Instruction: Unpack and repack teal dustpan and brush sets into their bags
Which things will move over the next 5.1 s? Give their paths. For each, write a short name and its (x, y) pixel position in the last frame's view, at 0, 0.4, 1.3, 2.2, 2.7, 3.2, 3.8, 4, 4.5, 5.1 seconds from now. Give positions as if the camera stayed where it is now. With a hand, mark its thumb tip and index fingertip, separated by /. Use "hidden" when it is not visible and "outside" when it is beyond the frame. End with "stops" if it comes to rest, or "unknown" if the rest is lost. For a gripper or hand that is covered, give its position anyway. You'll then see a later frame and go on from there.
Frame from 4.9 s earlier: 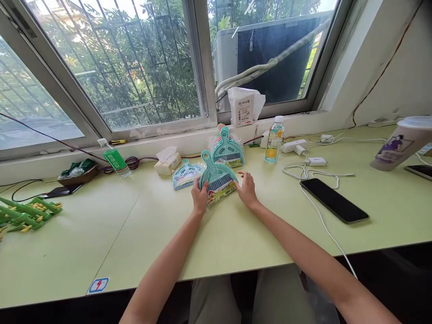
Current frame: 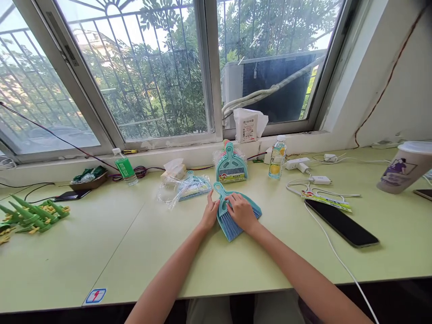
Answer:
teal dustpan: (240, 209) (242, 222) (228, 211) (229, 211) (229, 213) (239, 211) (239, 201) stops
teal brush with blue bristles: (228, 216) (233, 219) (296, 205) (302, 215) (291, 214) (273, 211) (240, 202) stops
left hand: (221, 199)/(215, 190) (226, 201)/(225, 196) (212, 198)/(215, 199) (212, 200)/(215, 198) (212, 202)/(211, 206) (221, 207)/(217, 216) (230, 213)/(231, 209) (221, 208)/(221, 201) (222, 207)/(222, 202) (216, 206)/(219, 201)
right hand: (229, 204)/(225, 202) (235, 197)/(237, 206) (272, 180)/(273, 187) (260, 185)/(255, 185) (280, 197)/(282, 198) (276, 196)/(277, 197) (237, 204)/(235, 199) (235, 206)/(230, 197) (238, 211)/(233, 206) (236, 215)/(230, 206)

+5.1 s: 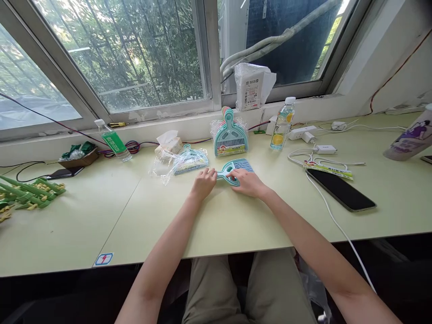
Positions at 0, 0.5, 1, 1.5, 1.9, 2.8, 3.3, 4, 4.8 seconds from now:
teal dustpan: (236, 172) (243, 170) (242, 170) (241, 167) (231, 163) (218, 168) (219, 167) (221, 171) (215, 162)
teal brush with blue bristles: (236, 170) (241, 168) (241, 168) (242, 164) (232, 160) (220, 166) (220, 166) (224, 170) (217, 160)
yellow printed label card: (329, 170) (329, 170) (329, 170) (329, 170) (329, 170) (313, 163) (278, 159) (252, 162) (225, 161)
left hand: (213, 178)/(216, 174) (219, 181)/(224, 178) (219, 180)/(224, 180) (221, 172)/(217, 159) (230, 175)/(230, 174) (209, 170)/(209, 169) (207, 170)/(206, 168) (214, 169)/(213, 168) (218, 171)/(212, 160)
right hand: (233, 186)/(227, 178) (232, 180)/(224, 174) (232, 179)/(223, 174) (233, 171)/(228, 165) (225, 174)/(220, 166) (275, 166)/(273, 163) (260, 169)/(257, 163) (254, 159)/(250, 159) (226, 179)/(218, 178)

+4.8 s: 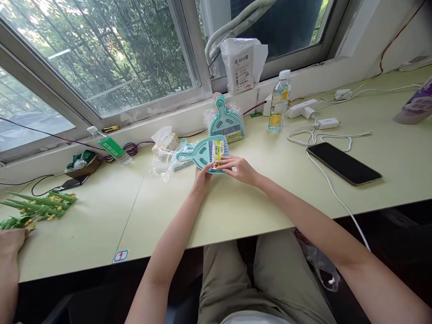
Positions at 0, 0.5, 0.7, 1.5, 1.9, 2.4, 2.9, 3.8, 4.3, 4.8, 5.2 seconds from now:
teal dustpan: (210, 154) (217, 156) (220, 157) (220, 158) (221, 157) (220, 158) (221, 159) (225, 158) (236, 149) (236, 152) (232, 155)
teal brush with blue bristles: (209, 153) (217, 155) (220, 155) (220, 156) (220, 156) (220, 156) (220, 157) (224, 156) (235, 147) (235, 150) (231, 153)
yellow printed label card: (217, 153) (226, 160) (228, 158) (228, 158) (229, 157) (228, 157) (228, 158) (232, 158) (243, 150) (241, 152) (238, 155)
clear plastic bag: (167, 162) (167, 162) (167, 162) (167, 162) (167, 162) (167, 162) (167, 162) (167, 161) (187, 158) (192, 163) (197, 169)
left hand: (214, 163)/(208, 153) (222, 170)/(215, 155) (222, 170)/(216, 155) (226, 172)/(217, 155) (226, 172)/(219, 159) (226, 173)/(219, 160) (225, 174)/(220, 161) (179, 164)/(169, 155) (188, 167)/(199, 164) (200, 165)/(201, 170) (202, 173)/(202, 177)
right hand: (223, 170)/(215, 170) (225, 160)/(228, 151) (226, 160)/(230, 155) (231, 155)/(230, 155) (231, 155)/(230, 154) (230, 157)/(230, 154) (229, 158)/(229, 158) (234, 156)/(234, 154) (243, 149)/(245, 148) (242, 152)/(244, 150) (240, 155)/(241, 153)

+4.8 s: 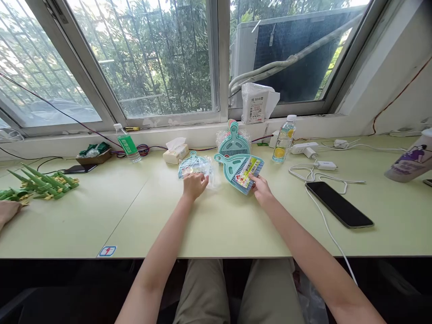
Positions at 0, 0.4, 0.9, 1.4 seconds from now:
left hand: (207, 177)/(206, 182) (206, 185)/(205, 188) (205, 174)/(207, 175) (205, 172)/(208, 171)

